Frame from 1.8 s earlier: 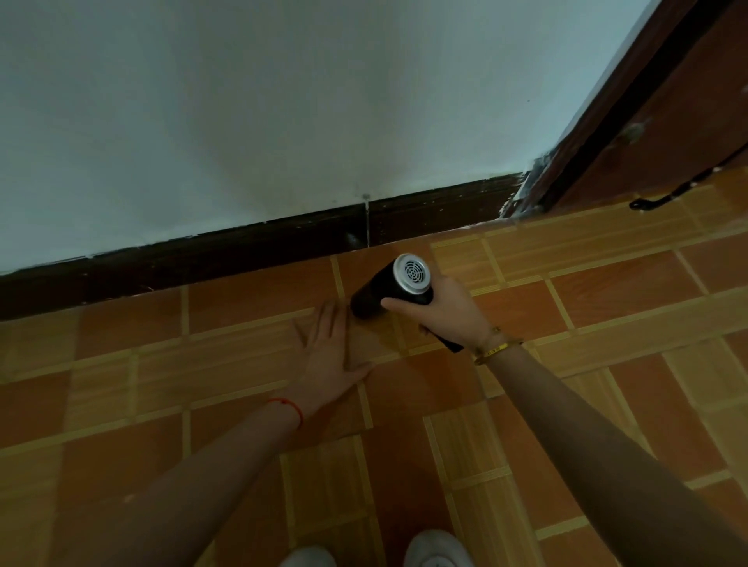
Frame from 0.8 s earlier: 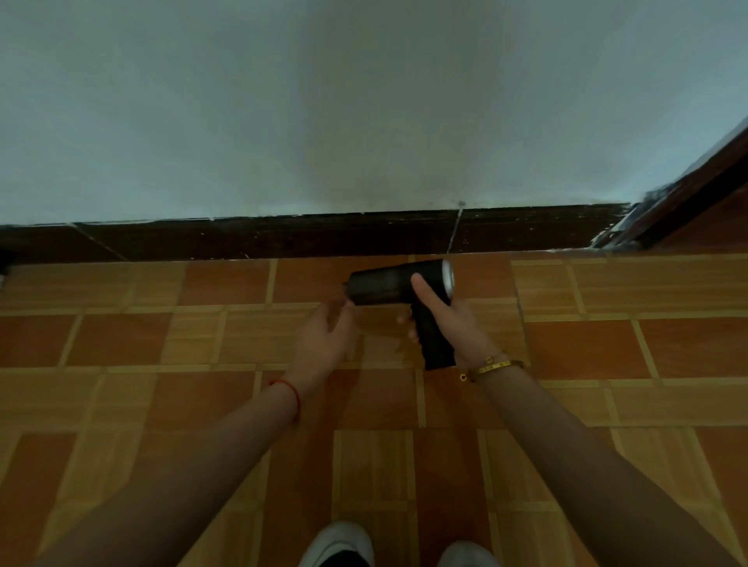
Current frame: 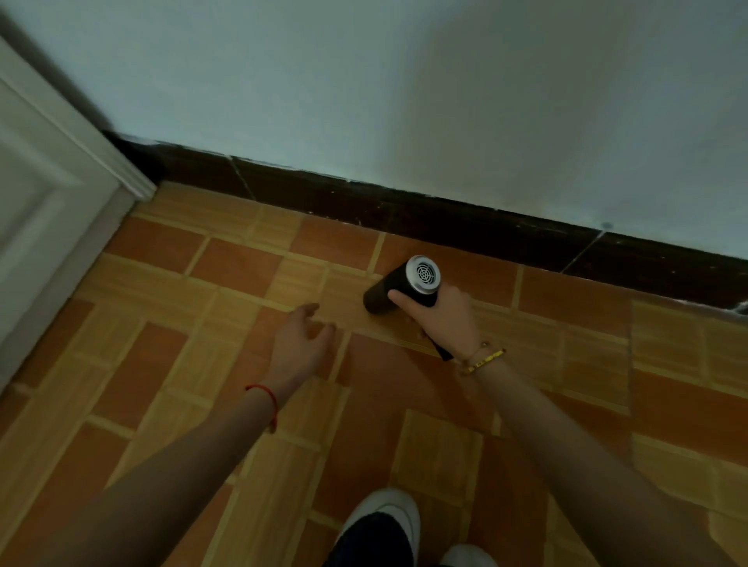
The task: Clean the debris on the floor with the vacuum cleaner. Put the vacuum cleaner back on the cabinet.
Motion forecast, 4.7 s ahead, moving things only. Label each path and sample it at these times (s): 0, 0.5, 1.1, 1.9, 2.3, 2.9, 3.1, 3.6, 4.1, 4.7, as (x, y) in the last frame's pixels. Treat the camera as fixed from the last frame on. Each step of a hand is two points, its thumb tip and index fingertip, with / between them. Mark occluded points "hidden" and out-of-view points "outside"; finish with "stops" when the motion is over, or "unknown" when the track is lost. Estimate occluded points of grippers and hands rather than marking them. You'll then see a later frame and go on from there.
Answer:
black handheld vacuum cleaner: (407, 286) (274, 319) (316, 282) (368, 270) (370, 267) (384, 237) (388, 223) (415, 38) hidden hidden
left hand: (332, 317)/(315, 300) (235, 391)/(205, 361) (251, 291)/(279, 308) (316, 265)/(326, 269) (319, 262)/(325, 264) (327, 230)/(336, 236) (328, 213)/(337, 220) (286, 8)/(319, 62) unknown
right hand: (391, 295)/(407, 296) (262, 333)/(283, 333) (308, 265)/(306, 308) (370, 254)/(359, 295) (371, 251)/(362, 292) (384, 218)/(373, 262) (391, 204)/(378, 250) outside/(386, 107) unknown

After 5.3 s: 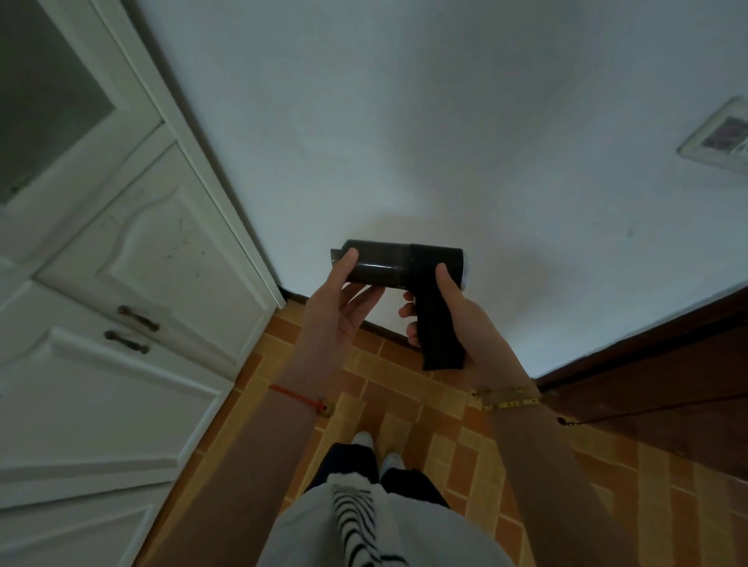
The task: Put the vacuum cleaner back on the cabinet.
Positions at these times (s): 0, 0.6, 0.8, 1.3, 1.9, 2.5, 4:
black handheld vacuum cleaner: (418, 275) (374, 291) (347, 303) (263, 344) (0, 403) outside outside
left hand: (357, 258)/(364, 256) (298, 285)/(305, 281) (270, 307)/(281, 302) (170, 373)/(188, 357) outside outside outside
right hand: (432, 271)/(400, 300) (384, 286)/(356, 322) (357, 298)/(335, 338) (269, 334)/(261, 382) outside/(24, 436) outside outside

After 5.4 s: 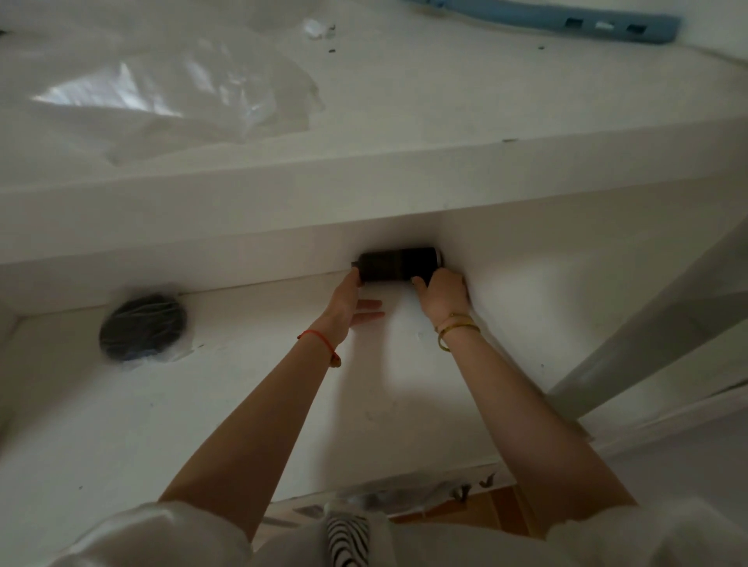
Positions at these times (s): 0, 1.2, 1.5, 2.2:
left hand: (360, 265)/(365, 275) (348, 271)/(355, 265) (353, 272)/(355, 268) (361, 315)/(344, 274)
right hand: (416, 275)/(430, 290) (462, 309)/(447, 314) (473, 309)/(446, 314) (412, 324)/(434, 286)

